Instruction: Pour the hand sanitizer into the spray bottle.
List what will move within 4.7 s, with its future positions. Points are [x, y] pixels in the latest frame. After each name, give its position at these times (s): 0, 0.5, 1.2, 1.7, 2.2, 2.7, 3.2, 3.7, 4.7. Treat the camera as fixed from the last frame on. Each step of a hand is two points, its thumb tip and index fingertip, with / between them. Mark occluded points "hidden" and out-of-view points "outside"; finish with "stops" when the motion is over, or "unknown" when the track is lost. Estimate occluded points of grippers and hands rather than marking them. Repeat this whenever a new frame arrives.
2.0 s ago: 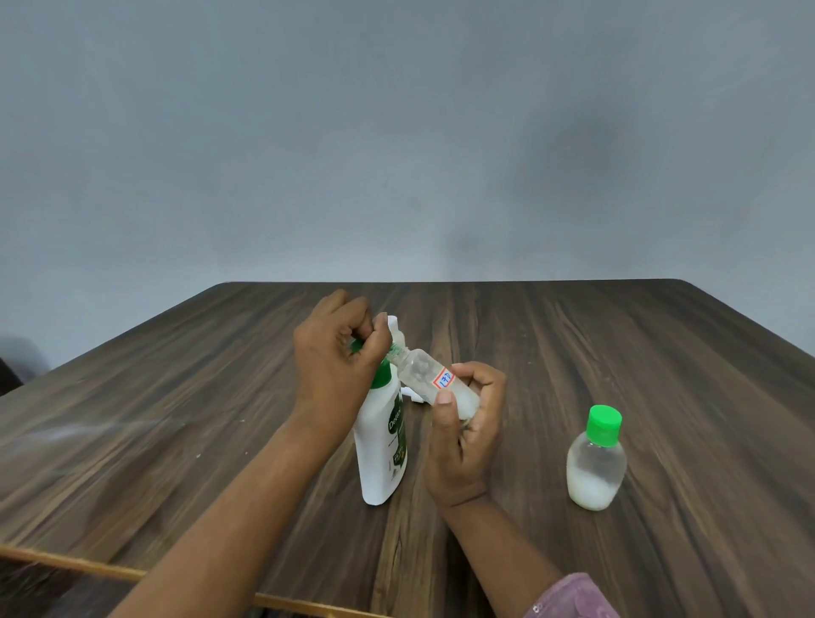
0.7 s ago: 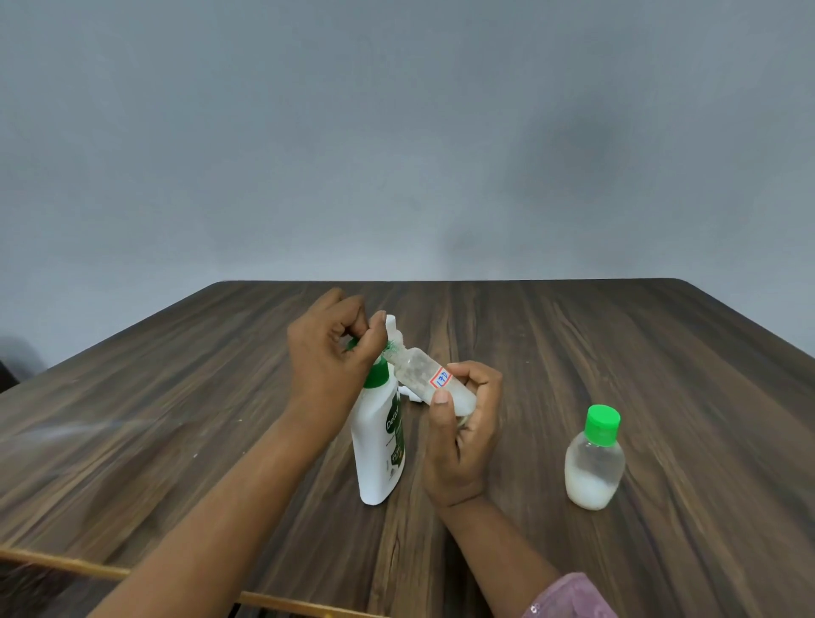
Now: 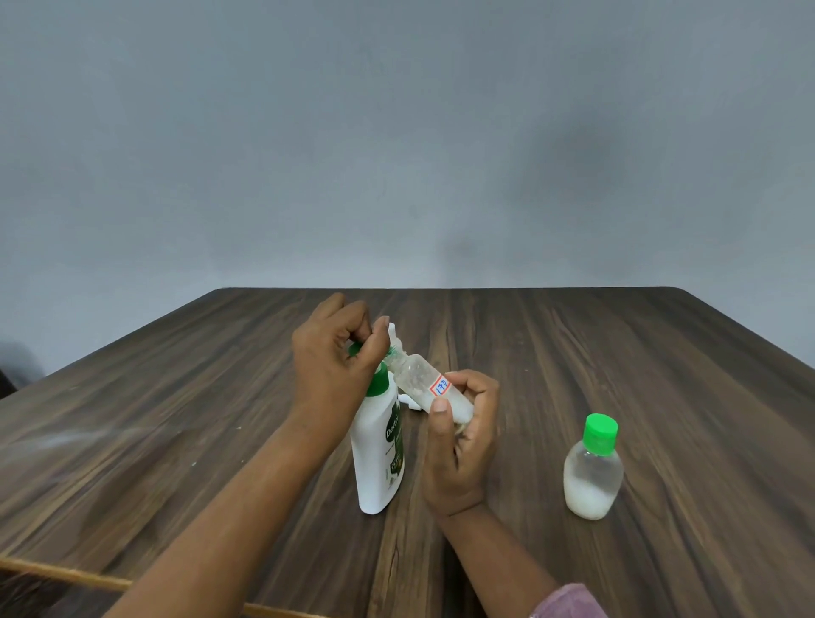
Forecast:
left hand: [380, 320]/[357, 354] [380, 314]/[357, 348] [378, 314]/[354, 349] [385, 308]/[358, 336] [388, 312]/[361, 339] [383, 318]/[356, 354] [384, 317]/[363, 348] [386, 311]/[360, 339] [383, 314]/[357, 344]

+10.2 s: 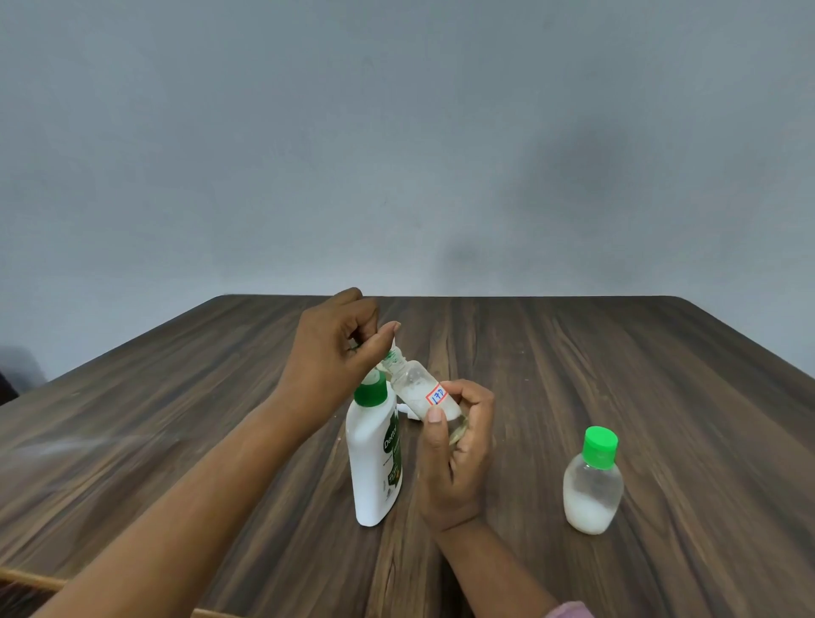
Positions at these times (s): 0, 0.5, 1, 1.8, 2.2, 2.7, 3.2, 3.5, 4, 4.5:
left hand: [397, 319]/[361, 346] [393, 324]/[360, 348] [396, 327]/[360, 351] [396, 323]/[358, 347] [395, 325]/[359, 351] [392, 326]/[359, 358] [387, 329]/[360, 364] [389, 324]/[357, 354] stops

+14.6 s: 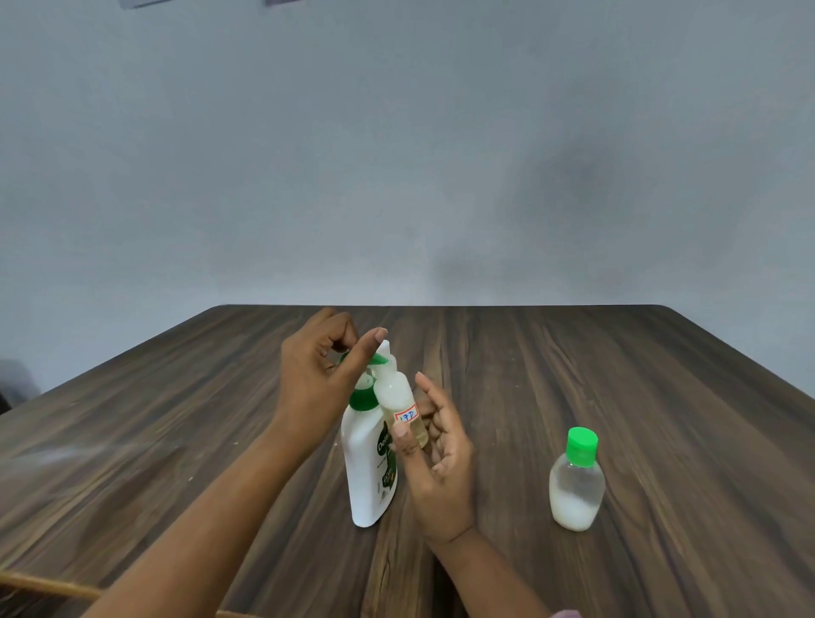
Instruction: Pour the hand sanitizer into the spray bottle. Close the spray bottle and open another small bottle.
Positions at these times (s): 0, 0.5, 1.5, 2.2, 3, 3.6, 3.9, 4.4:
small clear bottle with red and blue sticker: [401, 406] [464, 454] [482, 474] stops
white pump cap with dip tube: [407, 414] [407, 414] [407, 414] [456, 407] [530, 400] [541, 412] [556, 454] [540, 463]
left hand: [379, 327]/[348, 361] [417, 430]/[424, 429] [431, 408]/[438, 400] [440, 407]/[458, 391] [466, 311]/[490, 306] [463, 326]/[488, 321] [487, 369]/[496, 365] [503, 426]/[467, 375]
right hand: [395, 418]/[414, 373] [445, 466]/[447, 441] [473, 493]/[469, 469] [461, 491]/[463, 467] [461, 485]/[465, 468] [462, 485]/[466, 468] [460, 485]/[464, 464] [464, 489]/[468, 473]

